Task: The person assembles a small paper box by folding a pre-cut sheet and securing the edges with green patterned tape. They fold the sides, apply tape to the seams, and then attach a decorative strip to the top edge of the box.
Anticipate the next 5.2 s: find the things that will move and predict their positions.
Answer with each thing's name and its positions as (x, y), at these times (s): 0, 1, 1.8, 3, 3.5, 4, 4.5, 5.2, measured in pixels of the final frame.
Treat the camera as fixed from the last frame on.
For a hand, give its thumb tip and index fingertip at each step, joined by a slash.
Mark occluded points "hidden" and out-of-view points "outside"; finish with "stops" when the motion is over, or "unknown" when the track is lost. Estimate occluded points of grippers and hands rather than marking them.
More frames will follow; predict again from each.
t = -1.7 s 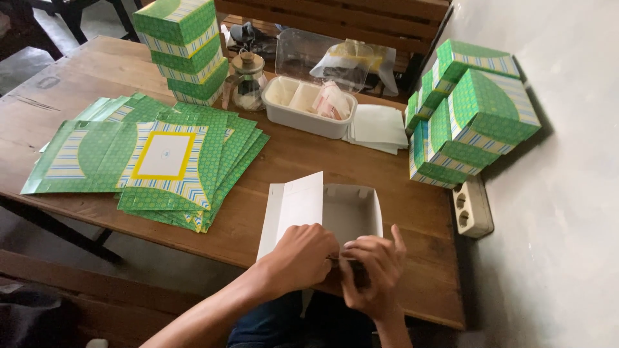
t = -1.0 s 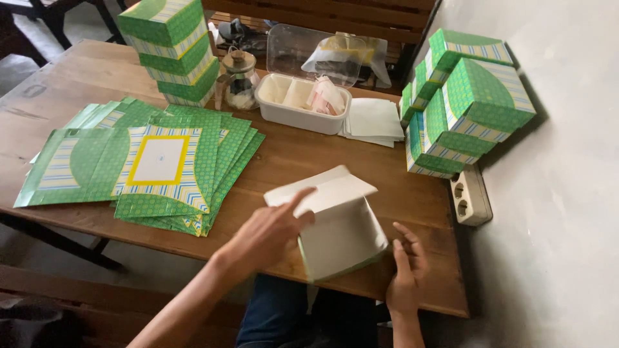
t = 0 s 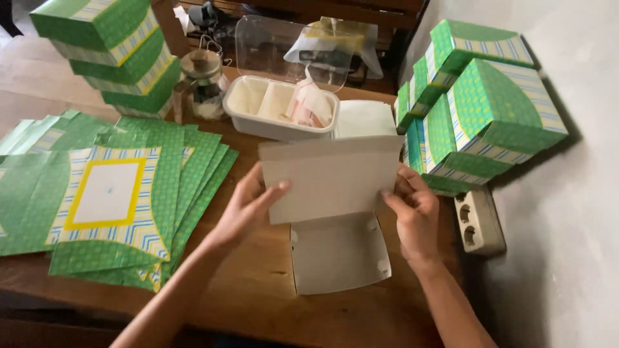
green patterned paper box: (335, 213) (338, 187) (325, 189) (309, 184) (316, 183) (313, 183) (306, 188) (304, 191)
left hand: (288, 183)/(288, 153) (298, 167)/(267, 121) (299, 165)/(285, 142) (343, 216)/(335, 221) (337, 213)/(330, 226) (338, 215)/(339, 221) (343, 222)/(340, 217) (343, 222)/(338, 219)
right hand: (381, 192)/(392, 166) (395, 189)/(399, 185) (390, 195)/(394, 188) (371, 212)/(358, 212) (370, 210)/(370, 206) (361, 216)/(358, 209) stops

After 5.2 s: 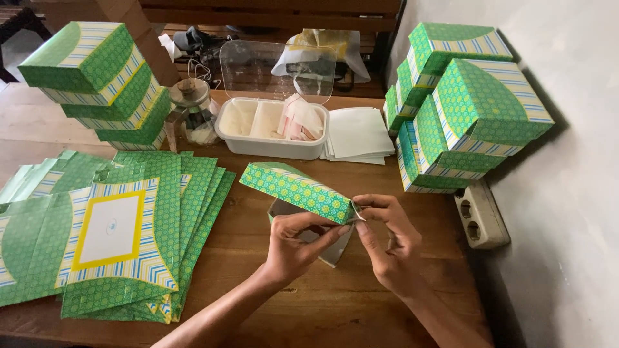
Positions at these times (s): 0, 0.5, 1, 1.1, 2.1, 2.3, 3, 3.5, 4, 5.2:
green patterned paper box: (304, 203) (301, 199) (304, 197) (303, 198) (299, 199) (297, 197) (296, 200) (295, 198) (293, 197) (287, 203)

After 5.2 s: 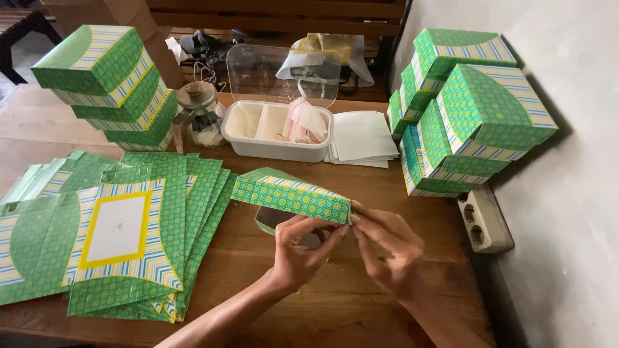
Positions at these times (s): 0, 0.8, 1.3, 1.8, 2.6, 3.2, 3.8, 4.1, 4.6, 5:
green patterned paper box: (292, 204) (299, 189) (328, 201) (347, 196) (350, 200) (366, 202) (357, 202) stops
left hand: (345, 229)/(341, 229) (331, 213)/(328, 227) (300, 187)/(283, 188) (290, 180)/(286, 179) (319, 212)/(322, 205) (336, 221)/(336, 215) (331, 222)/(329, 215) stops
right hand: (355, 230)/(352, 216) (341, 237)/(352, 199) (372, 225)/(376, 179) (396, 188)/(402, 155) (348, 205)/(349, 228) (379, 212)/(375, 223) (354, 214)/(354, 211) (346, 220)/(347, 218) stops

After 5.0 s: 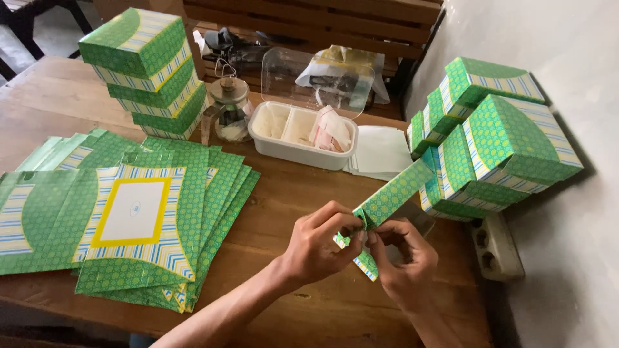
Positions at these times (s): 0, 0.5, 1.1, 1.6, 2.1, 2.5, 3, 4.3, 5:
green patterned paper box: (385, 213) (390, 215) (409, 228) (342, 227) (352, 228) (357, 250) (357, 255) (469, 282) (474, 279)
left hand: (360, 229)/(359, 227) (364, 227)/(362, 223) (363, 221)/(362, 216) (310, 177)/(310, 173) (341, 207)/(335, 183) (346, 214)/(346, 206) (353, 230)/(339, 187) (391, 338)/(409, 283) (324, 213)/(325, 199)
right hand: (370, 234)/(373, 233) (374, 231)/(377, 227) (369, 237)/(363, 215) (391, 240)/(394, 223) (405, 217)/(405, 196) (423, 225)/(415, 219) (413, 217)/(407, 221) (495, 278)/(475, 257) (358, 176)/(365, 161)

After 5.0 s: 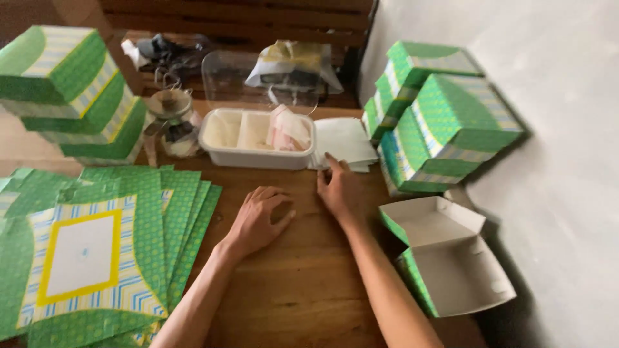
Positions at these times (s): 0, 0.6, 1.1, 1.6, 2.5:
white paper napkin: (343, 141) (345, 138) (301, 176) (293, 231) (322, 226)
left hand: (295, 214)/(293, 201) (289, 208)/(286, 195) (290, 205)/(261, 153) (267, 197)/(266, 187) (329, 270)/(325, 192)
right hand: (322, 171)/(327, 155) (339, 156)/(338, 153) (333, 158)/(331, 154) (320, 190)/(319, 200) (323, 204)/(331, 215)

